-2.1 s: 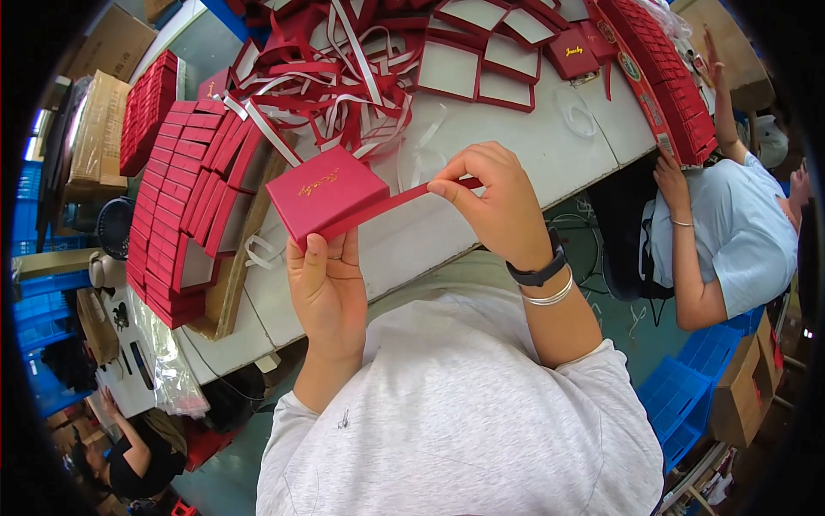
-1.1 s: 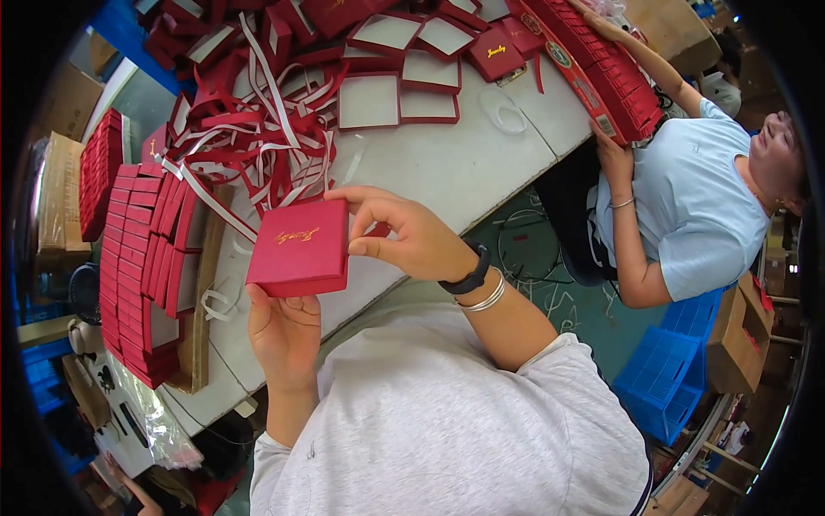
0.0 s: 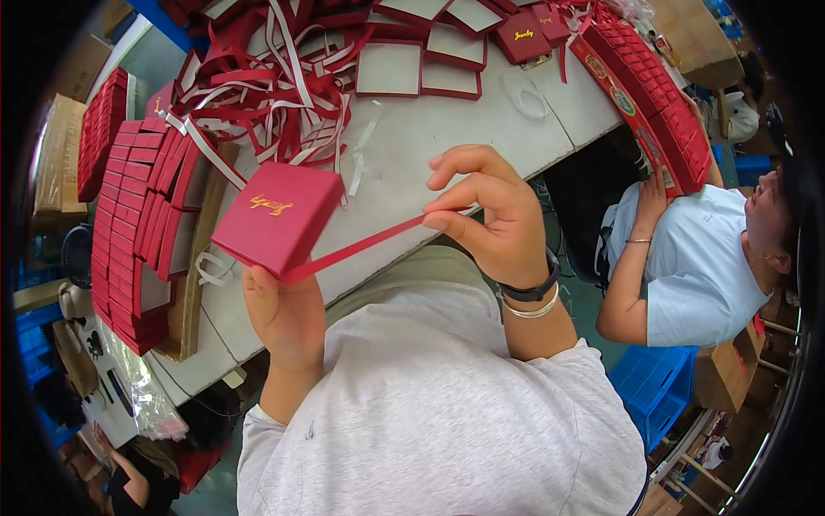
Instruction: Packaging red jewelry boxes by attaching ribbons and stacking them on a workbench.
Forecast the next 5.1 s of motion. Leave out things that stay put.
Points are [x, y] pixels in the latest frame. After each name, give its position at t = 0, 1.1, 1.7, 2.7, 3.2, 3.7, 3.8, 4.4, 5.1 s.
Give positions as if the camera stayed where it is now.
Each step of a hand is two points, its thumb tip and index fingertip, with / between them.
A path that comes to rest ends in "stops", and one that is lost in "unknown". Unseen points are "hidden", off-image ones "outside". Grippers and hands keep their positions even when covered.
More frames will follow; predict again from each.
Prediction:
red jewelry box lid: [278, 217] [291, 217] [295, 222] [303, 215] [316, 212] [331, 212] [322, 213] [190, 365] [146, 311]
red ribbon strip: [361, 245] [338, 212] [331, 220] [330, 234] [339, 231] [349, 225] [333, 235] hidden hidden
left hand: [247, 279]/[258, 230] [240, 263]/[261, 225] [240, 261]/[261, 230] [272, 266]/[308, 218] [273, 265]/[307, 219] [283, 249]/[309, 221] [279, 248]/[302, 218] [208, 394]/[200, 363] [169, 335]/[162, 323]
right hand: [425, 225]/[434, 216] [379, 175]/[389, 168] [367, 176]/[373, 172] [327, 263]/[335, 241] [319, 278]/[367, 141] [333, 227]/[353, 160] [334, 224]/[344, 162] [228, 365]/[168, 268] [154, 282]/[135, 292]

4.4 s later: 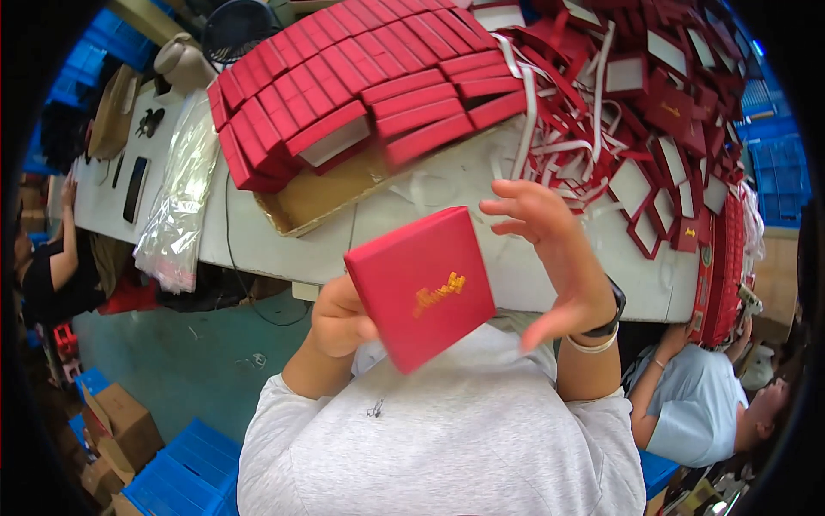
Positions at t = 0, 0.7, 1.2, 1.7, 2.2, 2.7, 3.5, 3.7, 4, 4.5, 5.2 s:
red jewelry box lid: [420, 288] [327, 159] [333, 149] [424, 140] [429, 134] stops
red jewelry box lid: hidden hidden hidden hidden hidden [648, 111] [461, 241] [440, 266] [495, 297] [457, 266] [514, 260]
red ribbon strip: hidden hidden hidden hidden hidden hidden hidden hidden hidden [602, 140] [619, 227]
white ribbon backing strip: hidden hidden hidden hidden hidden hidden hidden hidden hidden [602, 140] [619, 226]
left hand: [374, 320]/[399, 284] [300, 199]/[315, 184] [326, 190]/[306, 196] [314, 167]/[307, 191] [303, 186]/[290, 209] [463, 290]/[455, 257] [436, 303]/[439, 246] [445, 347]/[445, 273] [448, 353]/[479, 288] [437, 300]/[431, 264] [508, 294]/[521, 261]
right hand: [537, 338]/[521, 194] [373, 146]/[339, 130] [382, 148]/[365, 102] [426, 163]/[438, 160] [640, 122]/[640, 128] [641, 153]/[657, 146] [631, 239]/[635, 223] [563, 285]/[535, 248] [544, 264]/[508, 246] [607, 119]/[602, 118] [663, 218]/[667, 196]

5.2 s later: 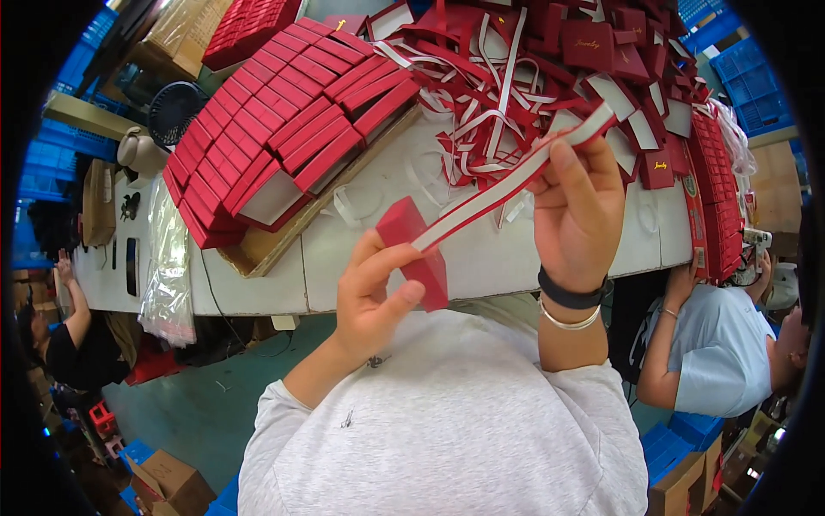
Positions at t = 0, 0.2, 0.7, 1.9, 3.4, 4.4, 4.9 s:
red jewelry box lid: [415, 252] [430, 276] [417, 275] [391, 262] [96, 382] [421, 191] [558, 270]
red ribbon strip: [513, 184] [519, 218] [493, 291] [447, 266] [161, 367] [744, 279] [724, 467]
white ribbon backing strip: [513, 183] [519, 217] [518, 239] hidden [224, 327] [640, 331] [585, 329]
left hand: [419, 286]/[423, 251] [437, 288]/[439, 263] [450, 311]/[452, 298] [440, 284]/[438, 270] [120, 423]/[105, 389] [470, 270]/[459, 216] [577, 312]/[580, 307]
right hand: [566, 155]/[564, 129] [567, 191]/[571, 168] [470, 301]/[473, 285] [464, 283]/[457, 263] [662, 179]/[674, 170] unknown

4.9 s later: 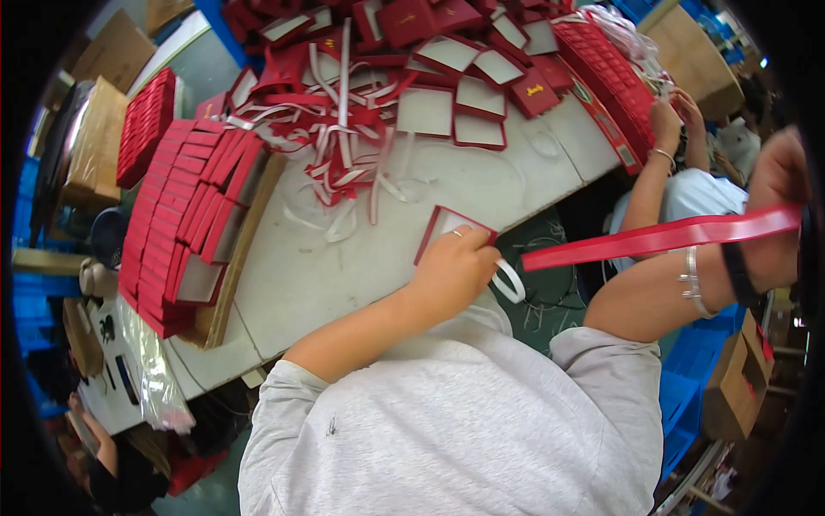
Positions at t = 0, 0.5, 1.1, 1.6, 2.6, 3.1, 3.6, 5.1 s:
red jewelry box lid: [454, 236] [549, 273] [336, 230] [323, 231] [327, 235] [322, 244] [326, 227] [320, 226]
red ribbon strip: [729, 372] [747, 421] [407, 307] [380, 296] [380, 283] [385, 279] [379, 280] [388, 255]
white ribbon backing strip: [509, 280] [538, 274] hidden hidden hidden hidden hidden hidden
left hand: [493, 267]/[494, 261] [558, 284]/[565, 263] [329, 287]/[273, 221] [326, 291]/[275, 227] [333, 293]/[258, 241] [340, 299]/[257, 249] [337, 278]/[261, 247] [307, 263]/[255, 234]

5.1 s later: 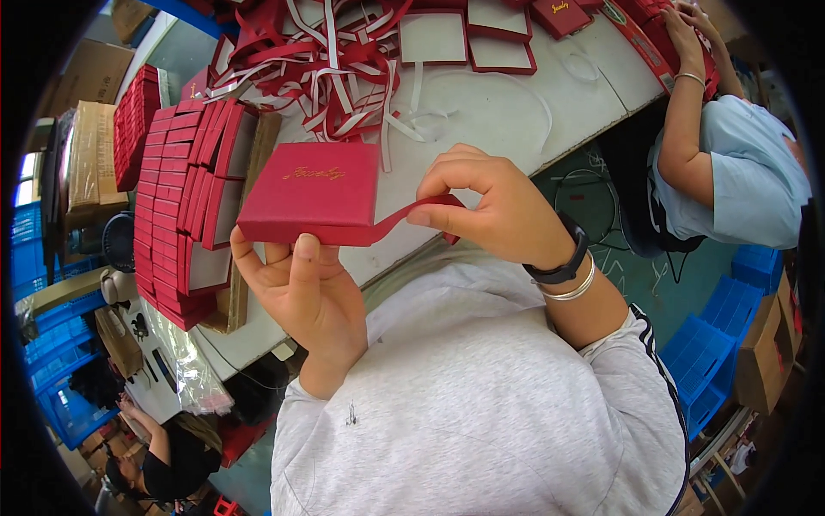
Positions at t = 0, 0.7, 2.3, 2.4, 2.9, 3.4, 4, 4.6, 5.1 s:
red jewelry box lid: [313, 192] [357, 182] [209, 247] [208, 245] [230, 213] [244, 213] [285, 201] [254, 216] [236, 213]
red ribbon strip: [402, 214] [407, 202] [300, 263] [294, 259] [304, 190] [313, 192] [336, 214] [327, 221] [325, 213]
left hand: [302, 241]/[241, 216] [319, 227]/[335, 190] [214, 276]/[184, 262] [209, 277]/[182, 262] [218, 263]/[202, 235] [221, 269]/[208, 234] [275, 261]/[272, 212] [254, 268]/[227, 232] [229, 266]/[210, 233]
right hand: [418, 222]/[428, 210] [422, 187]/[429, 180] [359, 267]/[372, 251] [362, 250]/[380, 237] [358, 154]/[373, 151] [342, 156]/[357, 152] [345, 213]/[353, 200] [364, 231]/[349, 200] [379, 203]/[399, 194]

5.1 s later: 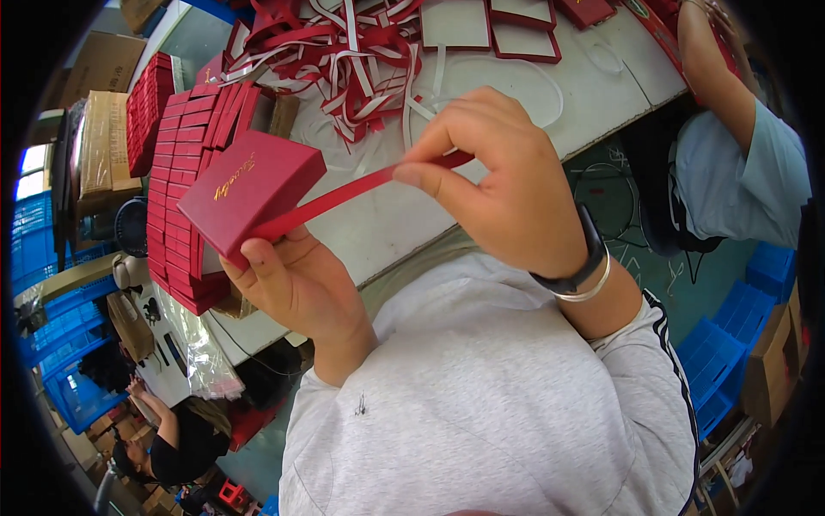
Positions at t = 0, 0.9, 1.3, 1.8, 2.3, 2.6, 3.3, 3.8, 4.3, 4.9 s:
red jewelry box lid: [251, 192] [275, 177] [273, 178] [321, 160] [427, 94] [427, 100] [447, 92] [590, 80] [567, 93] [322, 178]
red ribbon strip: [346, 192] [356, 150] [355, 150] [380, 187] [441, 117] [432, 120] [446, 121] [584, 102] [557, 123] [355, 214]
left hand: [242, 246]/[223, 213] [248, 257]/[235, 203] [247, 269]/[235, 210] [248, 220]/[271, 173] [314, 484]/[315, 487] unknown
right hand: [403, 183]/[423, 175] [390, 132]/[404, 129] [387, 132]/[400, 131] [389, 178]/[393, 166] [479, 116]/[481, 112] [480, 118]/[483, 112] [497, 121]/[502, 116] [637, 130]/[637, 129] [600, 154]/[604, 151] [375, 209]/[388, 188]

